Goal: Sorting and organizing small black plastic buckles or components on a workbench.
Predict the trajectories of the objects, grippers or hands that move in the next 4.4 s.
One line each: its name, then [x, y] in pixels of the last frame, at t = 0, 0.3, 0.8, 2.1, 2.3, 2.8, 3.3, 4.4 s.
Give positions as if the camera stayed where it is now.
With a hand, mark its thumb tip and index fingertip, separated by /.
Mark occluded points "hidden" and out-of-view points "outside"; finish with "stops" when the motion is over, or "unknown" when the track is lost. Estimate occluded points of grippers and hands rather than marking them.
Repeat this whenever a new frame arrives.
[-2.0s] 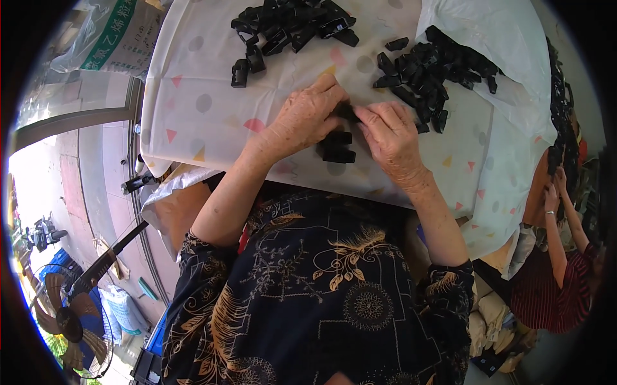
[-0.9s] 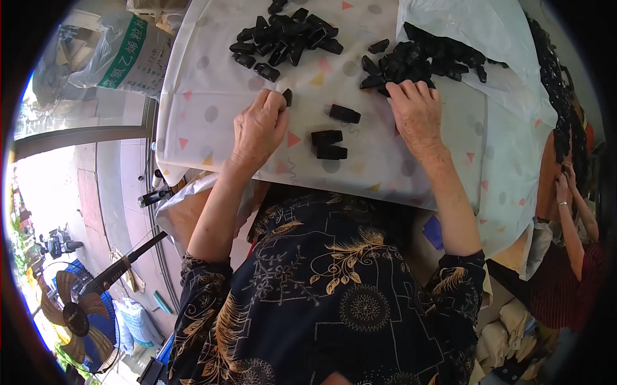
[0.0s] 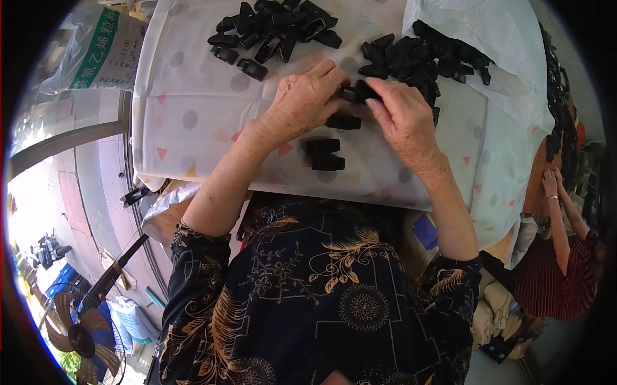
black plastic buckle frame: [253, 68] [253, 68] [253, 68] [253, 68] [277, 79] [337, 110] [348, 121] [341, 124]
black plastic buckle insert: hidden hidden hidden [411, 123] [411, 123] [406, 130] [370, 126] [353, 125]
left hand: [340, 104]/[343, 83] [342, 104]/[347, 84] [337, 96]/[339, 73] [238, 109]/[239, 92] [258, 67]/[265, 49] [322, 105]/[326, 85] [327, 128]/[338, 106] [326, 133]/[332, 112]
right hand: [375, 99]/[373, 77] [368, 105]/[363, 86] [366, 96]/[361, 76] [321, 162]/[317, 154] [405, 143]/[409, 134] [401, 133]/[402, 116] [369, 131]/[366, 111] [361, 134]/[355, 116]

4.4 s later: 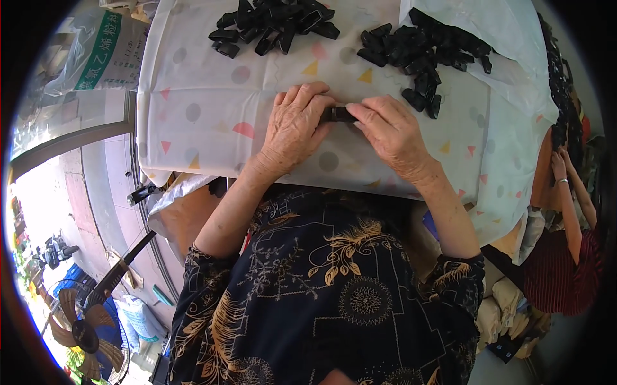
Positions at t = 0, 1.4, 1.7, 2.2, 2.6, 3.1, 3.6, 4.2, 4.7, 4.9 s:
black plastic buckle frame: [338, 114] [351, 123] stops
black plastic buckle frame: hidden [346, 65] [353, 79] [356, 88] [354, 91] [345, 91] [360, 95] stops
black plastic buckle insert: hidden [399, 90] [391, 106] [386, 110] [382, 103] hidden hidden hidden hidden hidden
black plastic buckle frame: hidden hidden [328, 33] [328, 33] [328, 33] [328, 33] [333, 30] [360, 57] [354, 62] [352, 63]
black plastic buckle insert: hidden hidden hidden hidden hidden hidden hidden [379, 79] [368, 62] [363, 66]
left hand: [326, 126]/[331, 104] [331, 71]/[333, 51] [335, 89]/[338, 66] [344, 103]/[344, 76] [341, 105]/[343, 82] [342, 106]/[344, 81] [319, 34]/[320, 24] [338, 69]/[346, 63] [344, 75]/[347, 56] [346, 77]/[349, 57]
right hand: [361, 125]/[354, 107] [396, 102]/[395, 87] [397, 112]/[399, 103] [395, 119]/[387, 100] [390, 119]/[379, 96] [375, 104]/[359, 86] [371, 60]/[365, 50] [382, 85]/[383, 69] [371, 67]/[371, 51] [370, 75]/[364, 58]

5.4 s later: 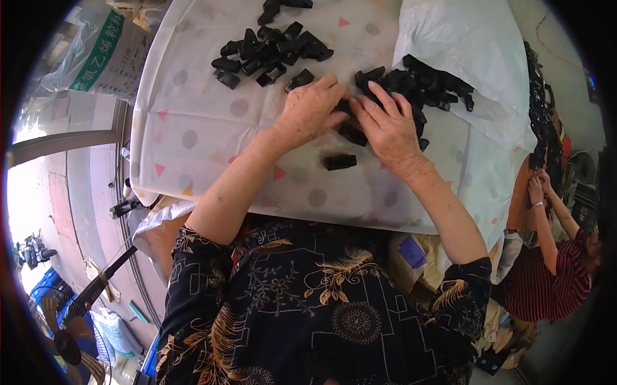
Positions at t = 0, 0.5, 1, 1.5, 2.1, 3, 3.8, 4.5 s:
black plastic buckle frame: [344, 106] [340, 122] hidden hidden hidden hidden hidden hidden
handful of black buckles: hidden [343, 129] [204, 220] hidden hidden hidden hidden hidden
black plastic buckle frame: [301, 80] [301, 80] [301, 80] [301, 80] [349, 142] [332, 149] [344, 155] [344, 155]
black plastic buckle insert: hidden hidden hidden [418, 130] [407, 141] hidden hidden hidden
black plastic buckle frame: hidden hidden hidden hidden [272, 74] [272, 74] [318, 102] [339, 117]
black plastic buckle insert: hidden hidden hidden hidden [405, 128] [405, 128] [411, 134] [396, 152]
left hand: [338, 116]/[340, 98] [336, 154]/[333, 136] [205, 235]/[195, 219] [296, 80]/[288, 56] [328, 134]/[342, 117] [326, 161]/[337, 131] [299, 115]/[309, 102] [321, 122]/[325, 111]
right hand: [363, 121]/[356, 102] [353, 131]/[335, 107] [217, 216]/[195, 200] [388, 156]/[391, 147] [406, 142]/[413, 138] [350, 163]/[341, 143] [403, 137]/[408, 123] [401, 158]/[398, 142]

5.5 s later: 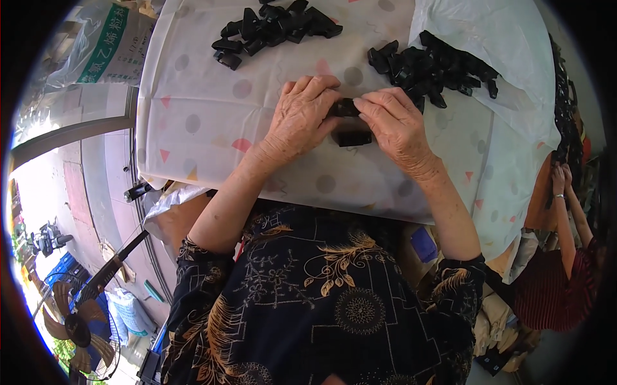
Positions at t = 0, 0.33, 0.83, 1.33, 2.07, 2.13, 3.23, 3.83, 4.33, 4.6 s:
black plastic buckle frame: [354, 139] [354, 139] [354, 139] [321, 172] [312, 172] stops
black plastic buckle frame: [345, 108] [341, 107] [349, 103] [332, 145] [321, 150] stops
black plastic buckle frame: hidden hidden hidden hidden [327, 27] [321, 27] [358, 127] [373, 129] stops
black plastic buckle insert: hidden hidden hidden hidden [383, 136] [382, 136] [366, 129] hidden hidden hidden
black plastic buckle frame: hidden hidden hidden hidden hidden hidden [313, 40] [311, 47] [365, 99] [359, 101]
black plastic buckle insert: hidden hidden hidden hidden hidden hidden hidden [444, 96] [430, 114] [389, 107]
left hand: [332, 121]/[336, 100] [332, 119]/[338, 96] [343, 120]/[345, 91] [329, 157]/[341, 140] [309, 30]/[317, 18] [305, 29]/[315, 17] [349, 132]/[354, 115] [325, 69]/[309, 50] [348, 99]/[357, 77] [343, 106]/[347, 85]
right hand: [365, 118]/[357, 104] [363, 116]/[354, 104] [385, 124]/[375, 105] [411, 116]/[404, 101] [378, 133]/[392, 127] [377, 134]/[390, 128] [375, 137]/[371, 121] [430, 103]/[443, 91] [427, 119]/[433, 110] [399, 115]/[400, 99]

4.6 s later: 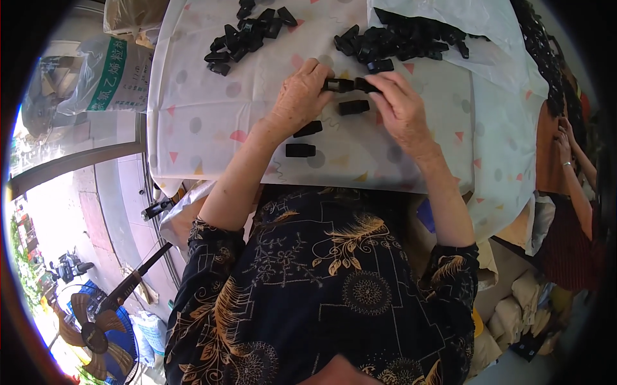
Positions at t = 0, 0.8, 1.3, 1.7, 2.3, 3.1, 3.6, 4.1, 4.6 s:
black plastic buckle frame: [354, 107] [351, 117] [354, 124] stops
black plastic buckle frame: [338, 85] [338, 104] [342, 109] stops
black plastic buckle frame: hidden [290, 17] [319, 45] [345, 75] [330, 74] [323, 74] [342, 87] stops
black plastic buckle insert: hidden hidden [395, 72] [391, 97] [341, 79] hidden hidden hidden hidden
black plastic buckle frame: hidden hidden hidden hidden [275, 33] [275, 33] [283, 30] [335, 61] [328, 65]
black plastic buckle insert: hidden hidden hidden [378, 69] hidden hidden [371, 70] [361, 69] [338, 68]
left hand: [328, 95]/[328, 76] [333, 115]/[337, 94] [291, 25]/[297, 20] [334, 87]/[339, 71] [329, 88]/[333, 71] [332, 89]/[331, 71] [273, 39]/[267, 27] [320, 78]/[326, 67] [325, 79]/[327, 60]
right hand: [378, 91]/[374, 75] [364, 109]/[349, 93] [387, 82]/[389, 64] [394, 103]/[395, 92] [347, 84]/[340, 71] [351, 90]/[339, 77] [380, 78]/[379, 62] [368, 79]/[365, 63] [351, 73]/[340, 60]

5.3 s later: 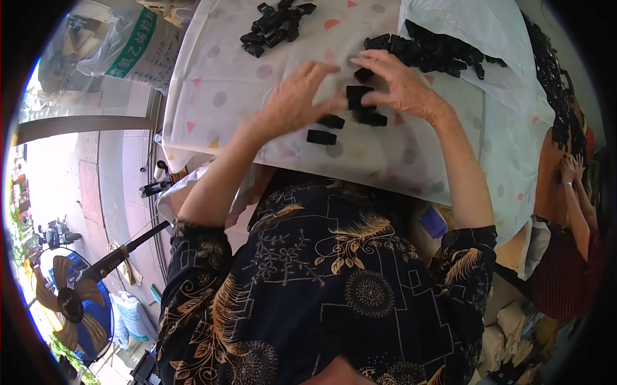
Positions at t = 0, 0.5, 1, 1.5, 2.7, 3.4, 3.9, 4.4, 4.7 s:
handful of black buckles: [361, 104] [349, 117] [303, 120] [225, 194] hidden hidden hidden hidden hidden
pile of black buckle frames: [275, 26] [275, 26] [275, 26] [275, 26] [275, 31] [297, 57] stops
pile of black buckle inserts: [429, 53] [429, 53] [429, 53] [429, 53] [429, 53] [408, 55] [415, 69] [419, 80] [419, 80]
left hand: [342, 106]/[336, 74] [328, 124]/[326, 111] [302, 131]/[291, 116] [232, 199]/[217, 188] [267, 17]/[264, 7] [285, 47]/[277, 30] [409, 85]/[397, 55] [287, 85]/[281, 65] [291, 71]/[289, 60]
right hand: [366, 101]/[357, 64] [339, 109]/[336, 96] [293, 91]/[296, 90] [225, 192]/[224, 187] [275, 16]/[277, 5] [418, 33]/[431, 26] [414, 60]/[418, 43] [413, 110]/[418, 96] [393, 110]/[404, 95]

